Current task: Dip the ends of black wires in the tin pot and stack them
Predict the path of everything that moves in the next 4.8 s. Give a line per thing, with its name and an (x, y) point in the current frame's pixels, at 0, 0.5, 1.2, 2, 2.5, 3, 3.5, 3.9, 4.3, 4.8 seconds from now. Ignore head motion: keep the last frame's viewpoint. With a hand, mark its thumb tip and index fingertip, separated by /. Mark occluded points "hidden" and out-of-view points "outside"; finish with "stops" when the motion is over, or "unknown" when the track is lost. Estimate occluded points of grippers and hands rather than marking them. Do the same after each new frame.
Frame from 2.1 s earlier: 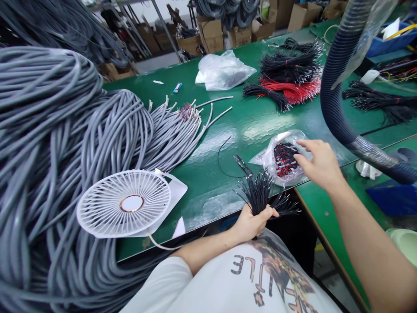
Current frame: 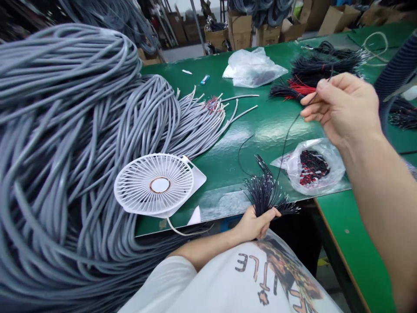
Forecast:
bundle of short black wires: (264, 197) (262, 199) (295, 213) (304, 217) (307, 220) (305, 219) (304, 219) (301, 217) (296, 216) (283, 212)
single black wire: (287, 136) (247, 142) stops
left hand: (276, 210)/(279, 218) (272, 212)/(278, 222) (307, 233)/(307, 239) (321, 239)/(316, 248) (322, 244)/(316, 252) (322, 245)/(318, 250) (317, 236)/(318, 246) (321, 239)/(313, 245) (317, 239)/(311, 246) (301, 230)/(296, 236)
right hand: (317, 83)/(315, 90) (252, 156)/(251, 160) (324, 232)/(318, 229) (364, 233)/(350, 225) (338, 249)/(324, 238) (343, 252)/(331, 250) (330, 237)/(327, 243) (335, 234)/(331, 238) (341, 246)/(344, 258) (340, 171)/(332, 169)

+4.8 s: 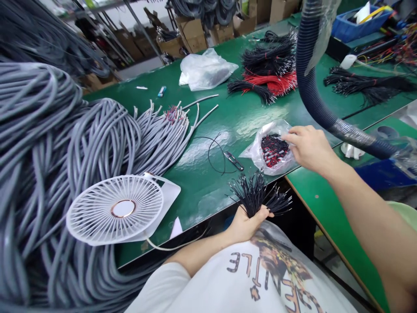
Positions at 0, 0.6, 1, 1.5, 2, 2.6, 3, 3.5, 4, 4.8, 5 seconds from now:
bundle of short black wires: (253, 197) (252, 195) (255, 195) (247, 191) (254, 192) (255, 194) (254, 191) (267, 197) (265, 193) (261, 194) (255, 194)
left hand: (267, 208)/(270, 215) (268, 209)/(266, 216) (270, 207)/(270, 213) (262, 200)/(265, 211) (268, 204)/(264, 218) (272, 205)/(273, 217) (270, 203)/(275, 206) (283, 212)/(286, 214) (278, 205)/(280, 214) (273, 205)/(277, 217) (265, 204)/(270, 216)
right hand: (291, 145)/(285, 145) (282, 147)/(290, 152) (277, 193)/(286, 200) (286, 141)/(281, 139) (278, 203)/(268, 200) (294, 197)/(289, 185) (283, 207)/(275, 210) (279, 203)/(287, 210) (280, 198)/(281, 204) (293, 196)/(297, 205) (294, 162)/(299, 171)

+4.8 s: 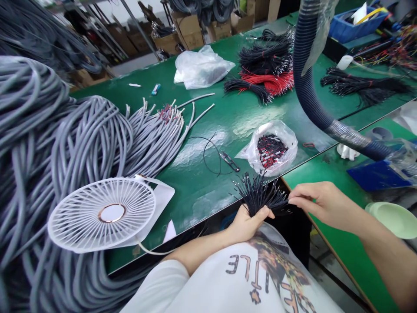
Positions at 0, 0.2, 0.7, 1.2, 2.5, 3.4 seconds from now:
bundle of short black wires: (257, 197) (250, 196) (245, 191) (252, 195) (249, 196) (254, 199)
left hand: (269, 208)/(272, 220) (260, 206)/(265, 218) (258, 202)/(264, 213) (266, 210)/(273, 212) (260, 207)/(268, 218) (265, 212)/(272, 223)
right hand: (288, 199)/(292, 207) (289, 164)/(294, 173) (278, 188)/(270, 191) (283, 209)/(278, 213) (281, 156)/(276, 155) (268, 188)/(278, 195)

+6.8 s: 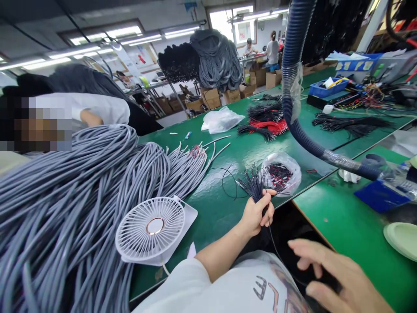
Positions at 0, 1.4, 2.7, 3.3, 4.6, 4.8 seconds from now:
bundle of short black wires: (255, 185) (268, 212) (264, 213) (253, 210) (271, 208) (277, 210)
left hand: (271, 193)/(275, 194) (284, 246)/(293, 235) (275, 230)/(284, 240) (263, 226)/(272, 234) (283, 223)/(292, 222) (290, 229)/(292, 237)
right hand: (309, 274)/(297, 255) (279, 199)/(280, 202) (284, 199)/(287, 206) (267, 197)/(270, 204) (307, 234)/(291, 226) (302, 228)/(288, 221)

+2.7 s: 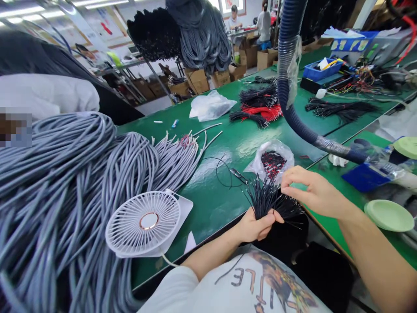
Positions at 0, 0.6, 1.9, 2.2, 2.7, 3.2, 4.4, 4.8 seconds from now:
bundle of short black wires: (262, 200) (251, 198) (269, 195) (275, 197) (268, 196) (270, 197) (246, 201) (227, 189)
left hand: (273, 216)/(281, 223) (262, 212)/(270, 219) (280, 209)/(288, 207) (287, 214)/(289, 220) (281, 211)/(284, 211) (279, 211)/(287, 215) (254, 210)/(259, 221) (240, 193)/(247, 200)
right hand: (283, 187)/(286, 193) (265, 185)/(268, 192) (304, 217)/(290, 212) (299, 212)/(286, 207) (300, 206)/(291, 203) (281, 195)/(284, 203) (280, 192)/(297, 202) (274, 153)/(269, 153)

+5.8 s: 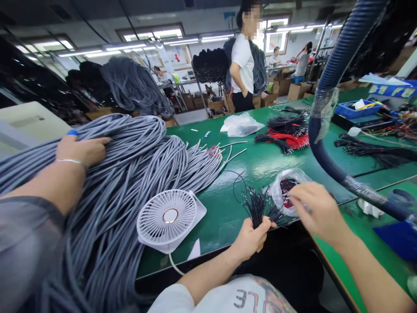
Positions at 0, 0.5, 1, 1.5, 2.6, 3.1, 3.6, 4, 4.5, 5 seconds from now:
bundle of short black wires: (257, 208) (279, 214) (298, 232) (297, 233) (295, 232) (284, 253) (250, 225) (260, 221) (273, 224) (275, 226)
left hand: (271, 218)/(274, 228) (291, 231)/(297, 236) (314, 253)/(302, 264) (313, 255)/(308, 263) (304, 246)/(302, 259) (292, 273)/(280, 290) (261, 233)/(261, 252) (269, 234)/(270, 251) (281, 235)/(281, 254) (282, 238)/(281, 258)
right hand: (294, 199)/(287, 198) (309, 243)/(296, 239) (312, 241)/(315, 249) (306, 235)/(316, 251) (315, 253)/(317, 262) (311, 280)/(331, 312) (316, 197)/(326, 212) (301, 197)/(293, 195) (312, 244)/(297, 233) (300, 237)/(299, 246)

